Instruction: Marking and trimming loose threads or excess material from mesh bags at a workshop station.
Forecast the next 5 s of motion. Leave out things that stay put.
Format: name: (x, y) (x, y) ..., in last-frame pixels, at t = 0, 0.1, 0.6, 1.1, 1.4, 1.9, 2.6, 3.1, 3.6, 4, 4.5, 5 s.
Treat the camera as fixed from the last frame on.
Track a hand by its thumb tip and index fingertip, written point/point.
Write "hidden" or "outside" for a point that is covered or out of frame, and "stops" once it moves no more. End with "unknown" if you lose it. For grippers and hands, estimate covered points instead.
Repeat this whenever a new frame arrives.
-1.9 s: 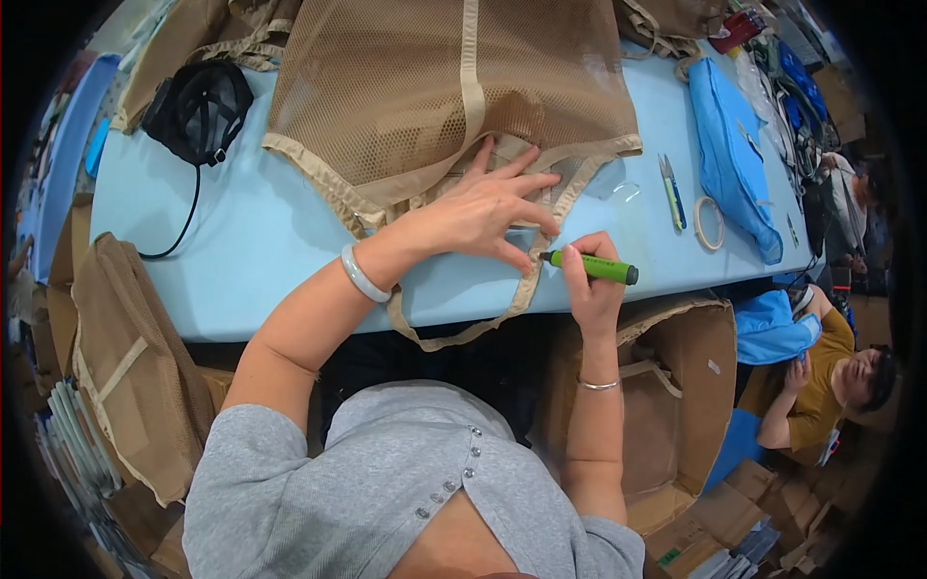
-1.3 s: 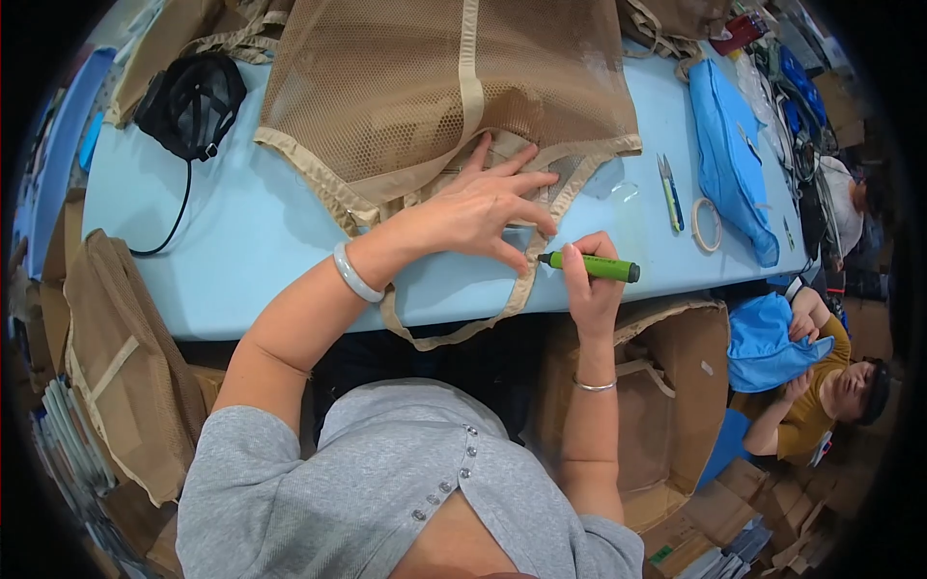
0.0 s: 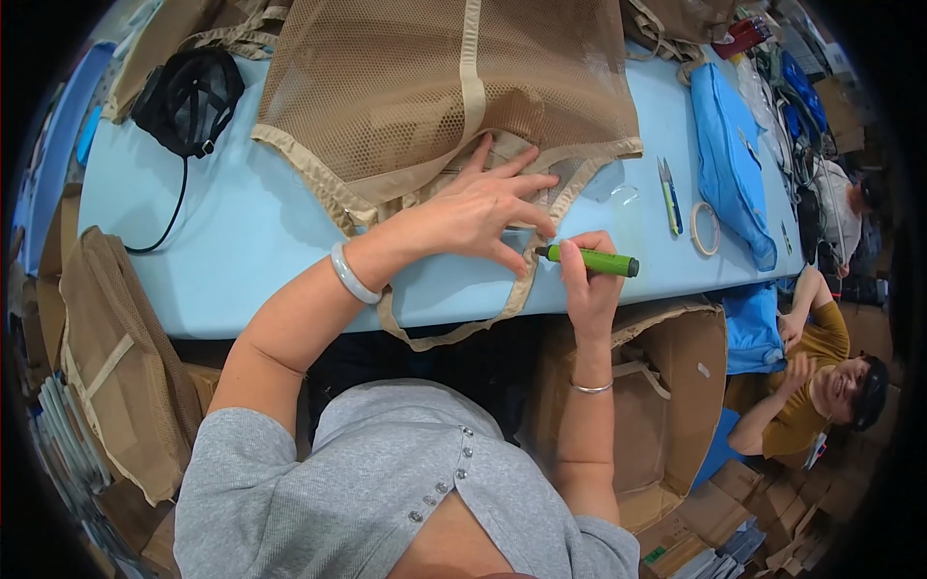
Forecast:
right hand: (562, 243)/(565, 251) (559, 246)/(561, 254) (555, 246)/(560, 250) (549, 246)/(554, 250) (552, 244)/(559, 249) (556, 245)/(560, 252) (553, 245)/(558, 249) (552, 246)/(557, 249) (560, 243)/(564, 253) (563, 245)/(569, 255) (566, 250)/(573, 255) (557, 269)/(568, 260)

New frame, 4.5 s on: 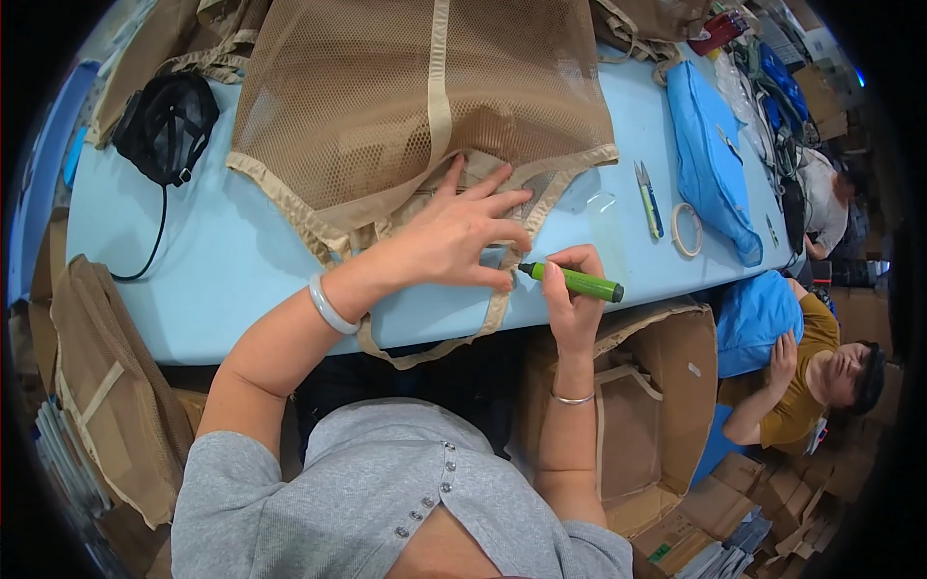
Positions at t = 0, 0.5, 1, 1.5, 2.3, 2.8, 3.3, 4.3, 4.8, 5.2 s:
right hand: (544, 261)/(552, 266) (536, 281)/(547, 271) (538, 279)/(545, 271) (533, 275)/(541, 268) (539, 270)/(547, 266) (540, 273)/(548, 269) (539, 272)/(548, 268) (530, 265)/(537, 261) stops

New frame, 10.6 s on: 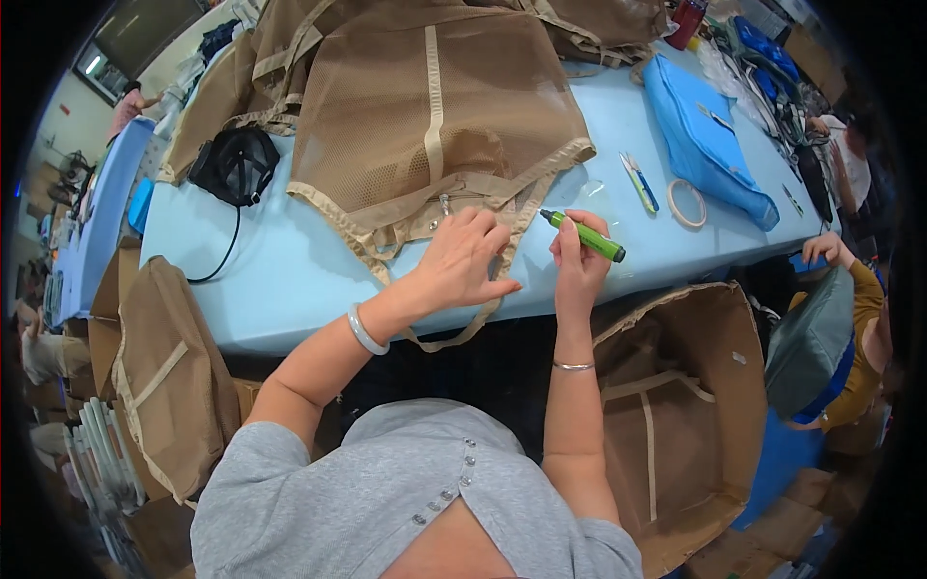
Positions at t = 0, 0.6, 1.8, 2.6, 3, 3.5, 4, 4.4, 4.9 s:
green pen-shaped tool: (587, 236) (554, 240) (566, 240) (548, 248) stops
left hand: (512, 288)/(495, 251) (474, 242)/(473, 239) (486, 254)/(508, 236) unknown
right hand: (565, 221)/(567, 214) (538, 223)/(541, 213) (538, 229)/(543, 214) (521, 243)/(522, 237) stops

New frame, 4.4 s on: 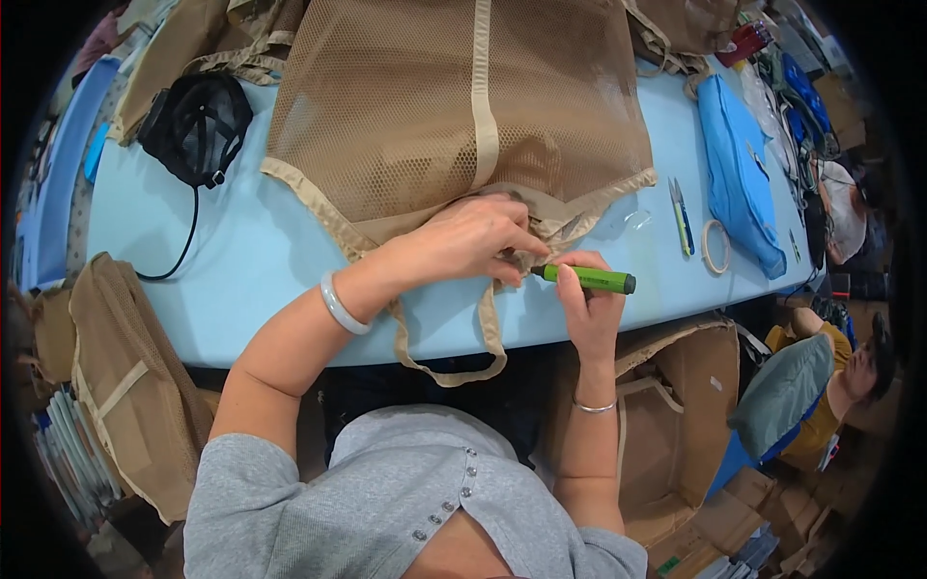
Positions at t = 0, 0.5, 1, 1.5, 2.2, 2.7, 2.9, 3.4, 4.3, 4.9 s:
green pen-shaped tool: (587, 278) (588, 277) (582, 278) (580, 278) (582, 277) (588, 276) (589, 277) (590, 277) (581, 275) (626, 285)
right hand: (558, 267)/(558, 260) (559, 268)/(558, 261) (556, 267)/(557, 256) (552, 268)/(555, 256) (554, 267)/(557, 256) (560, 266)/(560, 260) (562, 266)/(563, 262) (563, 268)/(561, 265) (555, 268)/(557, 257) (611, 272)/(611, 254)

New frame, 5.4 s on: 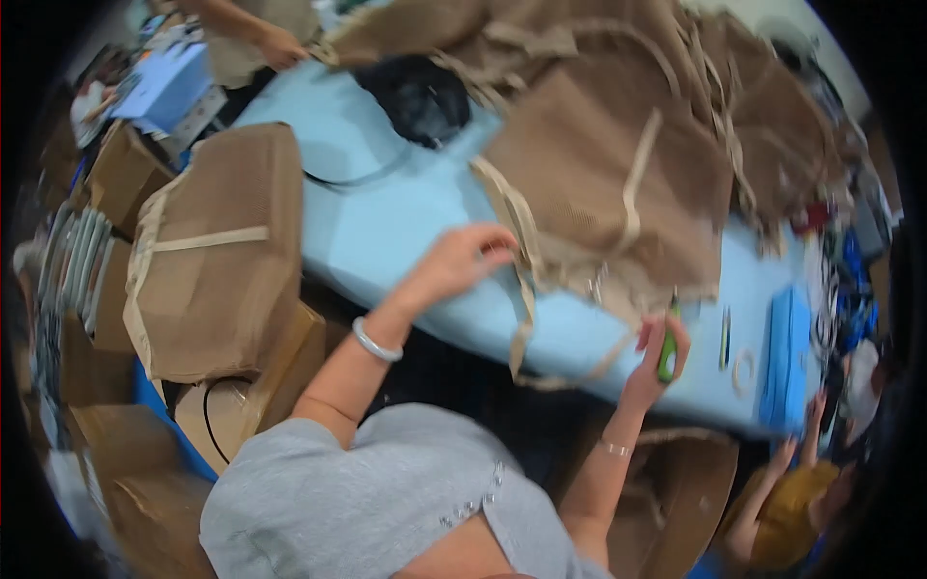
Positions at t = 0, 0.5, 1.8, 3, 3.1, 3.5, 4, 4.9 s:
green pen-shaped tool: (669, 345) (632, 305) (577, 286) (561, 335) (563, 335) (574, 328) (572, 325) (570, 320)
left hand: (511, 258)/(511, 248) (541, 264)/(525, 240) (533, 245)/(527, 228) (539, 285)/(535, 272) (539, 282)/(536, 270) (531, 271)/(530, 258) (307, 234)/(290, 205) (279, 228)/(274, 223)
right hand: (657, 326)/(666, 314) (617, 291)/(621, 277) (562, 288)/(565, 269) (546, 330)/(545, 318) (546, 328)/(546, 318) (552, 322)/(558, 311) (554, 318)/(560, 308) (552, 311)/(558, 301)

